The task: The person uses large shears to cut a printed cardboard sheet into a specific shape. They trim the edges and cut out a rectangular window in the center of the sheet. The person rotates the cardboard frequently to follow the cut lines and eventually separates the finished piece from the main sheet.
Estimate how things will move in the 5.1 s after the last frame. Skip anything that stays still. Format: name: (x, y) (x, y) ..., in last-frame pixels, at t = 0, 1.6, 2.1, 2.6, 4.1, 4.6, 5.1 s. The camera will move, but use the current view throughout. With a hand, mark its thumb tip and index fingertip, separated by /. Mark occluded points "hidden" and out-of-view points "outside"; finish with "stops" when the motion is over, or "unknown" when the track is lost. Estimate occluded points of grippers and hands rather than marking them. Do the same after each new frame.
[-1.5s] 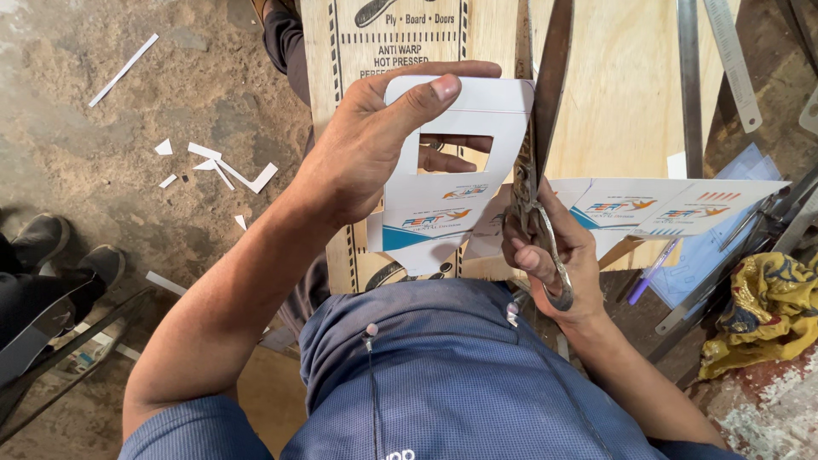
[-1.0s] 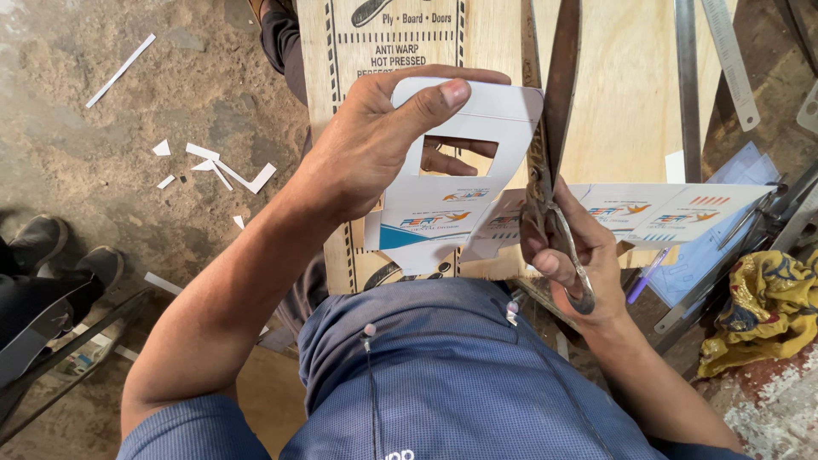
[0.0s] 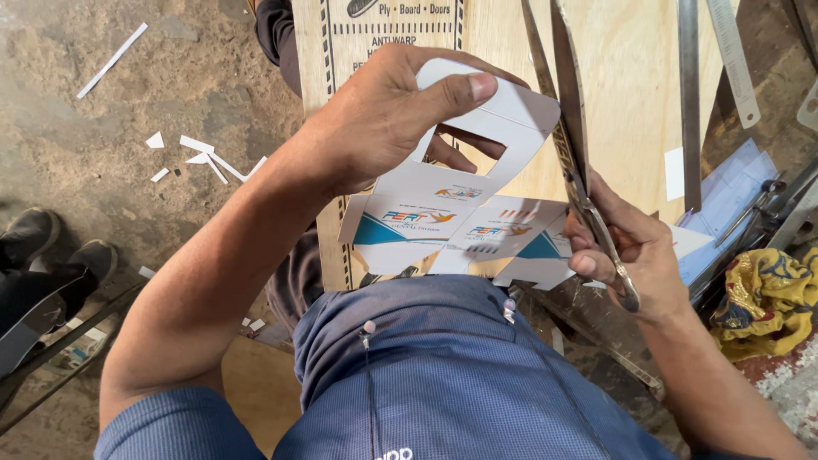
printed white cardboard box template: (479, 217) hidden (427, 99) (445, 103) (451, 117) stops
large metal shears: (578, 179) (582, 204) (527, 224) (514, 236) (504, 211) stops
right hand: (573, 266)/(581, 175) (588, 261)/(590, 203) (542, 263)/(525, 214) (530, 286)/(523, 240) (511, 266)/(516, 217) stops

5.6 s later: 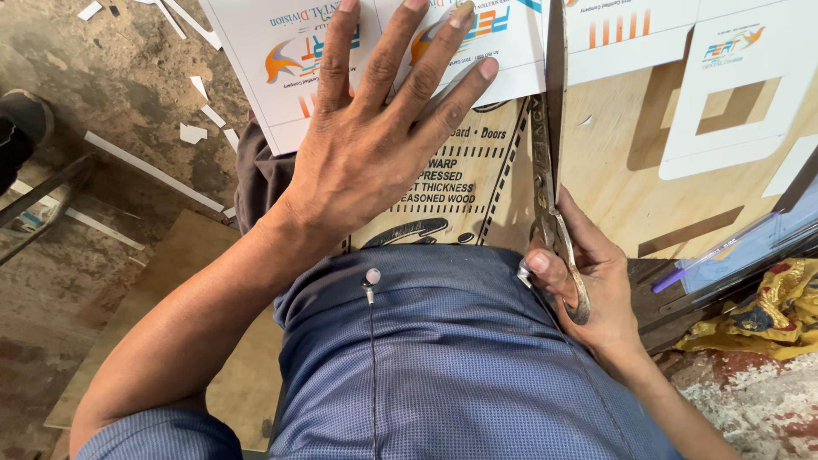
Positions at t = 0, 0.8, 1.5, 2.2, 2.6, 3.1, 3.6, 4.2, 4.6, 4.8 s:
printed white cardboard box template: (518, 45) (520, 43) (513, 18) (551, 14) (554, 16) (553, 16) (512, 7) (594, 2) (605, 9) (593, 14)
large metal shears: (546, 185) (544, 179) (537, 210) (533, 175) (532, 176) (528, 177) (537, 186) (527, 188) (528, 196) (522, 195)
left hand: (424, 127)/(480, 71) (435, 132)/(481, 75) (413, 85)/(466, 27) (399, 64)/(455, 29) (396, 72)/(454, 33) (397, 67)/(458, 27) outside (391, 89)/(411, 65) (429, 97)/(454, 71) (429, 98)/(456, 74)
right hand: (535, 260)/(554, 190) (543, 251)/(552, 183) (541, 282)/(544, 212) (544, 253)/(529, 177) (548, 254)/(531, 178) (532, 253)/(528, 179) (548, 271)/(537, 195) (532, 261)/(534, 191) stops

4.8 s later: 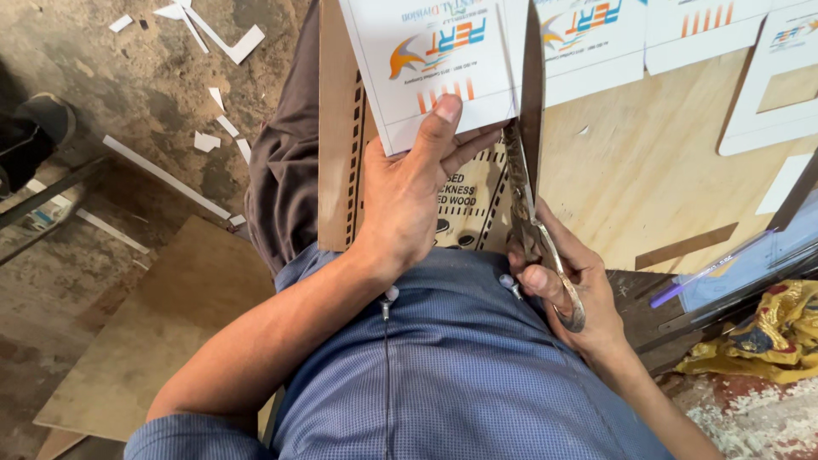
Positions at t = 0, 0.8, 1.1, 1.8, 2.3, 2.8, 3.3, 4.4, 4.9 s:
printed white cardboard box template: (601, 36) (580, 44) (584, 45) (576, 46) (609, 29) (567, 32) (556, 43) (499, 27) (487, 28)
large metal shears: (525, 204) (523, 198) (525, 195) (522, 196) (539, 212) (528, 222) (524, 216) (539, 219) (535, 195)
left hand: (445, 104)/(469, 85) (446, 105)/(474, 87) (450, 113)/(478, 95) (447, 115)/(475, 96) (458, 109)/(475, 102) (442, 138)/(470, 130) (448, 134)/(484, 121) (374, 95)/(401, 90) (471, 193)/(494, 191)
right hand: (534, 274)/(532, 201) (519, 265)/(529, 196) (529, 263)/(531, 193) (521, 263)/(528, 192) (544, 290)/(538, 211) (527, 299)/(537, 227) (517, 295)/(528, 224) (535, 298)/(539, 227) (539, 264)/(533, 199)

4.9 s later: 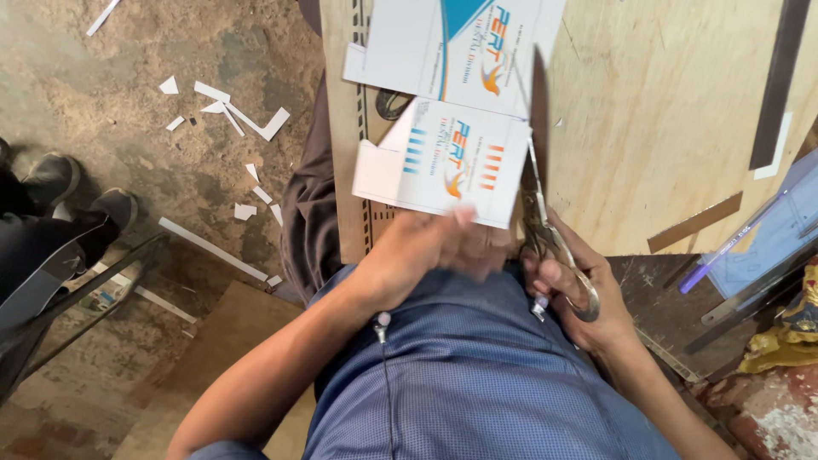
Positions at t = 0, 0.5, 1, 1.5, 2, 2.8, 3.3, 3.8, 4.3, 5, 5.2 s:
printed white cardboard box template: (460, 77) (469, 78) (485, 94) (482, 92) (481, 90) (480, 95) (479, 100) (483, 69) stops
large metal shears: (537, 204) (543, 196) (550, 217) (542, 207) (547, 210) (562, 228) (545, 100) (551, 115) stops
left hand: (472, 209)/(495, 205) (459, 177)/(489, 132) (504, 202)/(526, 141) (512, 201)/(523, 138) (513, 201)/(525, 136) (508, 212)/(522, 151) (508, 221)/(521, 159) (507, 235)/(523, 169) (508, 244)/(526, 179) (508, 245)/(524, 184) (505, 243)/(519, 181)
right hand: (549, 264)/(539, 209) (543, 257)/(542, 211) (553, 249)/(531, 241) (544, 242)/(528, 224) (543, 244)/(532, 220) (549, 237)/(543, 229) (553, 227)/(544, 208) (547, 225)/(545, 203) (557, 209)/(552, 181) (556, 194)/(557, 159) (557, 202)/(562, 163)

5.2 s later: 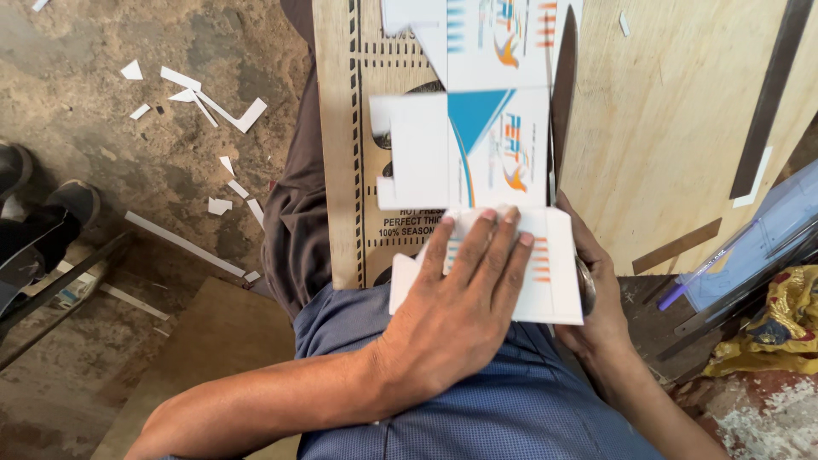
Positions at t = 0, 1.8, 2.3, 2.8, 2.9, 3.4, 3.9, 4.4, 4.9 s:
printed white cardboard box template: (488, 115) (462, 119) (463, 185) (511, 221) (519, 251) (536, 312) (519, 304) (492, 256) (480, 283)
large metal shears: (560, 172) outside stops
left hand: (503, 299)/(519, 235) outside (300, 58)/(309, 76) (343, 80)/(370, 61) (364, 116)/(398, 91) (395, 194)/(411, 159) (383, 157)/(376, 154) (401, 226)/(403, 184) (399, 246)/(355, 204)
right hand: (552, 245)/(558, 199) outside (564, 80)/outside (721, 88)/outside (679, 125)/(795, 47) (439, 206)/(412, 118) (468, 164)/(440, 123) (449, 250)/(483, 148) (441, 248)/(445, 214)

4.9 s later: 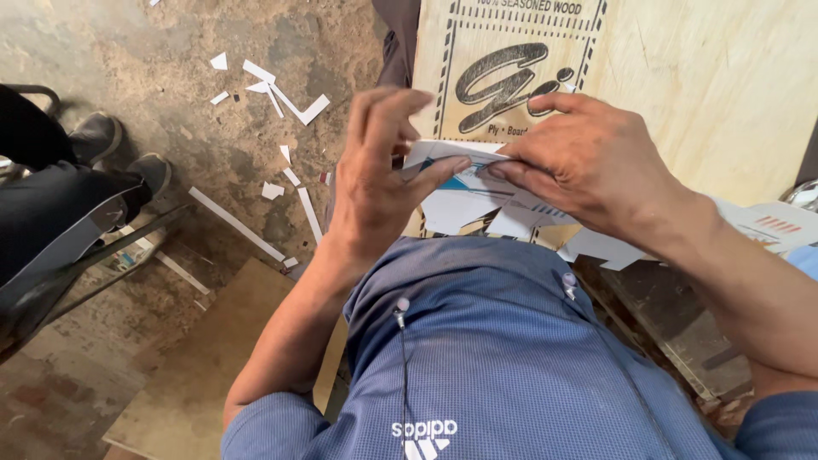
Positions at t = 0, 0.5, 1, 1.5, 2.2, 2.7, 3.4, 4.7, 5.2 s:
printed white cardboard box template: (530, 204) (543, 188) (544, 202) (487, 199) (459, 174) (439, 163) (585, 30) outside (588, 65)
left hand: (462, 160)/(430, 116) (396, 168)/(391, 166) (526, 196)/(519, 171) (394, 164)/(392, 137) (587, 206)/(622, 132) (597, 209)/(583, 188) outside outside (451, 83)/(465, 12)
right hand: (496, 177)/(501, 149) (532, 220)/(573, 101) (541, 206)/(543, 176) (643, 192)/(654, 120) (584, 234)/(610, 140) (621, 213)/(623, 194) (574, 6)/outside (494, 64)/outside (742, 67)/outside

